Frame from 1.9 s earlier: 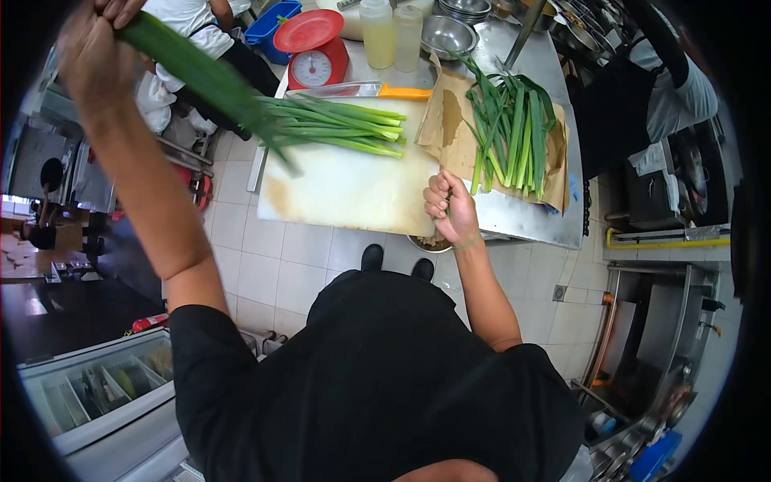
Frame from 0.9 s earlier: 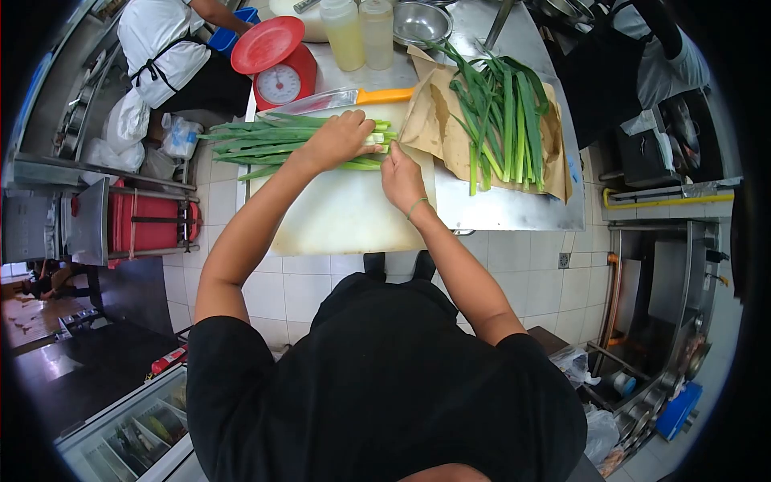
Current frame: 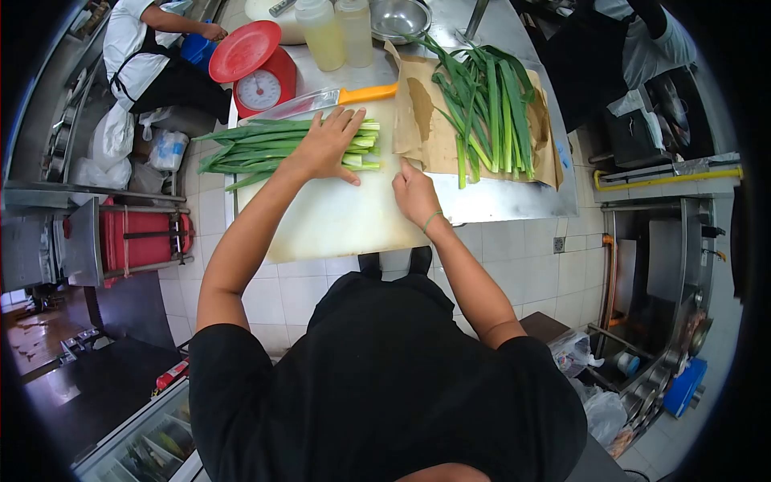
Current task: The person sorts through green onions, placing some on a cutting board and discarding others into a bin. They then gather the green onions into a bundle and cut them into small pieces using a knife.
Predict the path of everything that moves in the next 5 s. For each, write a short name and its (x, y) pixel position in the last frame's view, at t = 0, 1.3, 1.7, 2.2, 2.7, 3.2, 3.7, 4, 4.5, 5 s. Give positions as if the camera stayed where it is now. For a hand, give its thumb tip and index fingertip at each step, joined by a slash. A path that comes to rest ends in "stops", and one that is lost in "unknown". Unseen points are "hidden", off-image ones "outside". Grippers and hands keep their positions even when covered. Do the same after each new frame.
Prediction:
bunch of green onions: hidden hidden hidden hidden (529, 113) (523, 114) (523, 107) (558, 97) outside (399, 4)
pile of trimmed green onions: (289, 149) (284, 162) (287, 162) (298, 164) stops
left hand: (357, 182)/(360, 111) (365, 167)/(351, 117) (365, 170)/(354, 106) (488, 163)/(502, 159) (516, 156)/(533, 157) (516, 166)/(537, 162) (511, 153)/(532, 159) (560, 86)/(577, 82) unknown
right hand: (398, 175)/(400, 158) (377, 143)/(379, 125) (429, 194)/(417, 191) (520, 201)/(512, 201) (546, 201)/(539, 197) (536, 209)/(529, 204) (537, 214)/(531, 208) (536, 212)/(530, 207) (533, 194)/(525, 193) (558, 133)/(542, 128)

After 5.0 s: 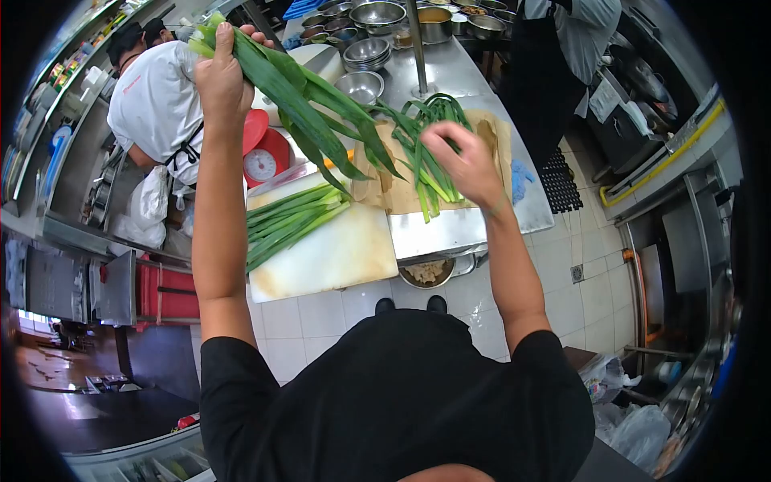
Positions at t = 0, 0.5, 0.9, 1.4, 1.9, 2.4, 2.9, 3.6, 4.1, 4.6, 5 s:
bunch of green onions: (293, 94) (304, 98) (308, 113) (318, 104) (320, 104) (294, 105) (274, 100) (272, 104) (286, 93) (299, 91) (270, 110)
left hand: (222, 26)/(241, 30) (217, 27)/(232, 30) (215, 19)/(237, 22) (224, 17)/(246, 19) (206, 29)/(226, 31) (172, 39)/(193, 36) (177, 39)/(193, 38) (159, 53)/(175, 50) (173, 41)/(184, 39) (186, 19)/(193, 16) (155, 43)/(169, 46)
right hand: (428, 137)/(425, 140) (397, 97)/(394, 105) (431, 113)/(417, 121) (384, 161)/(383, 169) (420, 131)/(412, 147) (445, 181)/(439, 198) (420, 182)/(405, 185) (405, 189)/(403, 196) (441, 160)/(433, 172) (381, 166)/(373, 174) (361, 187)/(362, 193)

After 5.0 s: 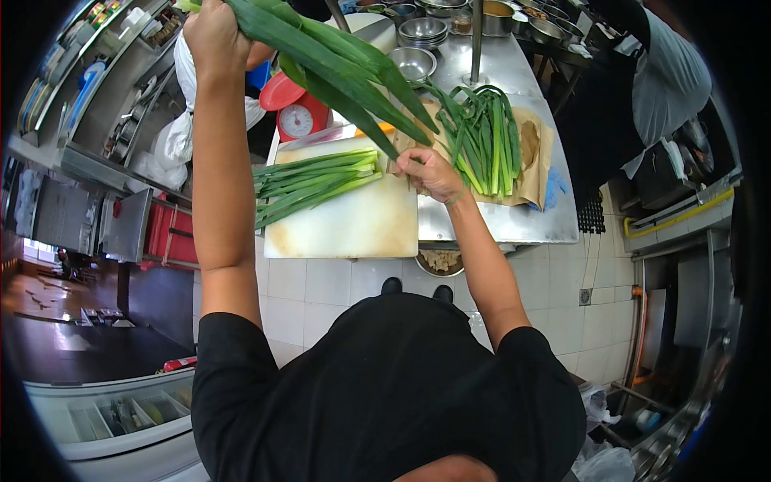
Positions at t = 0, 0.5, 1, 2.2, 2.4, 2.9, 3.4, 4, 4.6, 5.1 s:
bunch of green onions: (323, 63) (279, 83) (145, 155) (303, 173) (298, 173) hidden hidden hidden hidden hidden
pile of trimmed green onions: (311, 182) (311, 182) (311, 182) (299, 185) (302, 185) (308, 178) (306, 176) (299, 173) (302, 168) (328, 178)
left hand: outside (162, 39)/(178, 37) (171, 56)/(177, 53) (366, 160)/(358, 142) (369, 154)/(361, 140) (368, 135)/(353, 135) (360, 148)/(359, 135) (357, 193)/(362, 148) (366, 193)/(365, 145) (417, 172)/(425, 151)
right hand: (400, 160)/(399, 166) (429, 141)/(423, 150) (452, 158)/(447, 171) (380, 164)/(383, 158) (379, 164)/(382, 157) (380, 163)/(384, 156) (381, 161)/(385, 155) (387, 159)/(389, 156) (380, 175)/(383, 183) (487, 213)/(477, 214)

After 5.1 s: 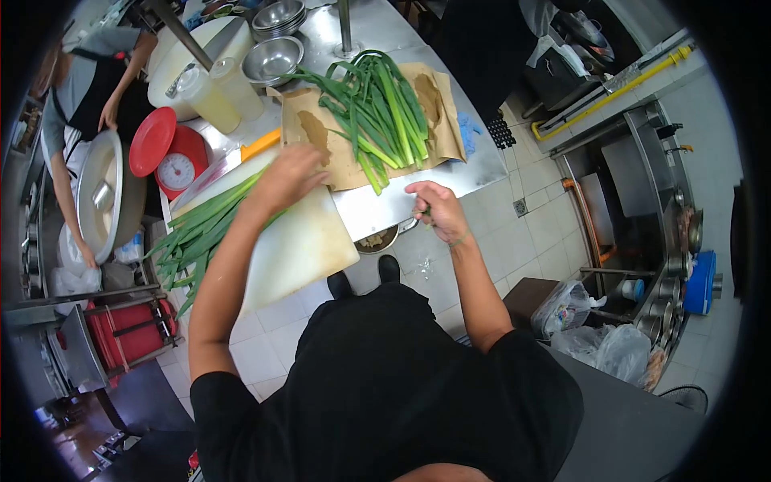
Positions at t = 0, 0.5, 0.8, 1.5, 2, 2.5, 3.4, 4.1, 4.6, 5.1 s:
bunch of green onions: hidden (389, 106) (392, 93) (261, 36) (240, 97) (229, 102) (207, 120) (180, 136) (165, 147) (128, 197)
left hand: (326, 179)/(326, 152) (403, 152)/(419, 146) (403, 84)/(413, 72) outside (139, 32)/(151, 30) (104, 59)/(114, 56) (88, 104)/(94, 102) (60, 131)/(67, 125) unknown
right hand: (414, 191)/(404, 195) (459, 194)/(449, 197) (473, 194)/(464, 196) (451, 151)/(441, 161) (367, 102)/(363, 115) (405, 122)/(400, 131) (374, 145)/(375, 160) (346, 128)/(346, 142) (344, 152)/(332, 164) (348, 158)/(351, 175)

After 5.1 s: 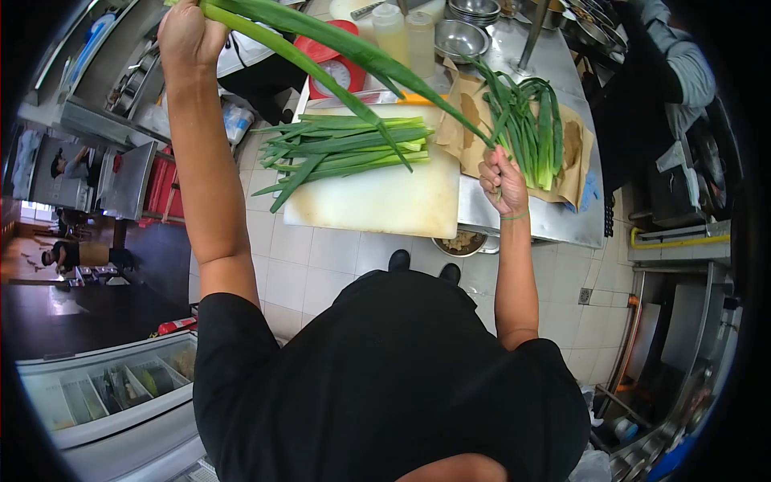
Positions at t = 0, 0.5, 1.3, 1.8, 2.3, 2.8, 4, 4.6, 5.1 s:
bunch of green onions: (325, 48) (277, 69) (355, 124) hidden hidden hidden hidden hidden hidden
bunch of green onions: hidden hidden hidden hidden (512, 135) (516, 132) (511, 122) (498, 57) (465, 50)
pile of trimmed green onions: (341, 148) (341, 148) (354, 148) (359, 138) (366, 138) stops
left hand: outside (339, 37)/(347, 33) (410, 128)/(413, 110) (419, 110)/(423, 100) (515, 171)/(531, 172) (515, 168)/(527, 169) (530, 153)/(539, 154) (525, 13)/(514, 22) outside
right hand: (499, 147)/(495, 162) (497, 160)/(487, 171) (433, 148)/(440, 135) (432, 152)/(434, 144) (513, 214)/(506, 211) (532, 226)/(524, 224) (529, 220)/(521, 218) (575, 148)/(557, 154) (523, 110)/(496, 120)

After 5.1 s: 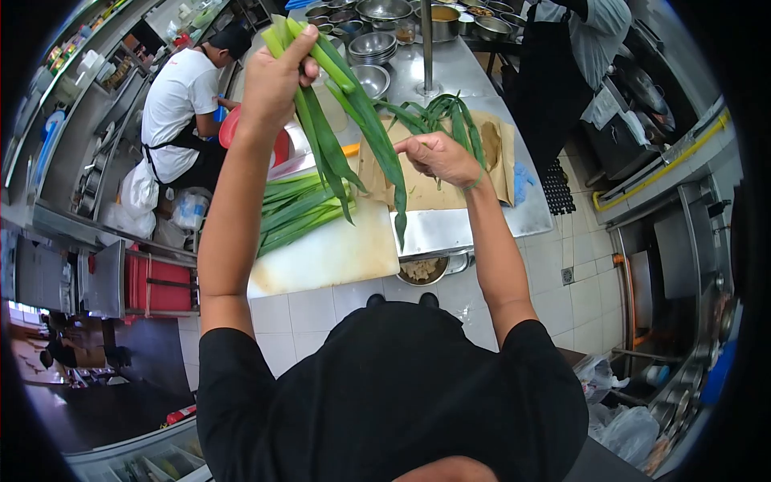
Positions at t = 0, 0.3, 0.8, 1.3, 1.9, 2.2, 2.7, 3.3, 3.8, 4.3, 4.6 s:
bunch of green onions: (331, 111) (293, 120) (253, 128) (280, 122) (286, 97) (291, 103) (289, 101) (280, 108) (265, 113) (269, 110) (251, 116)
left hand: (313, 30)/(314, 47) (231, 41)/(234, 50) (193, 76)/(194, 84) (230, 70)/(234, 80) (238, 44)/(246, 54) (242, 36)/(245, 44) (244, 39)/(246, 47) (210, 42)/(214, 50) (186, 61)/(195, 64) (186, 61)/(192, 73) (178, 73)/(179, 79)
right hand: (407, 139)/(390, 157) (399, 175)/(380, 216) (429, 184)/(426, 203) (445, 164)/(438, 176) (472, 172)/(462, 184) (413, 137)/(412, 156) (350, 127)/(351, 123) (340, 177)/(339, 177) (369, 153)/(362, 164) (346, 166)/(339, 180) (353, 167)/(354, 183)

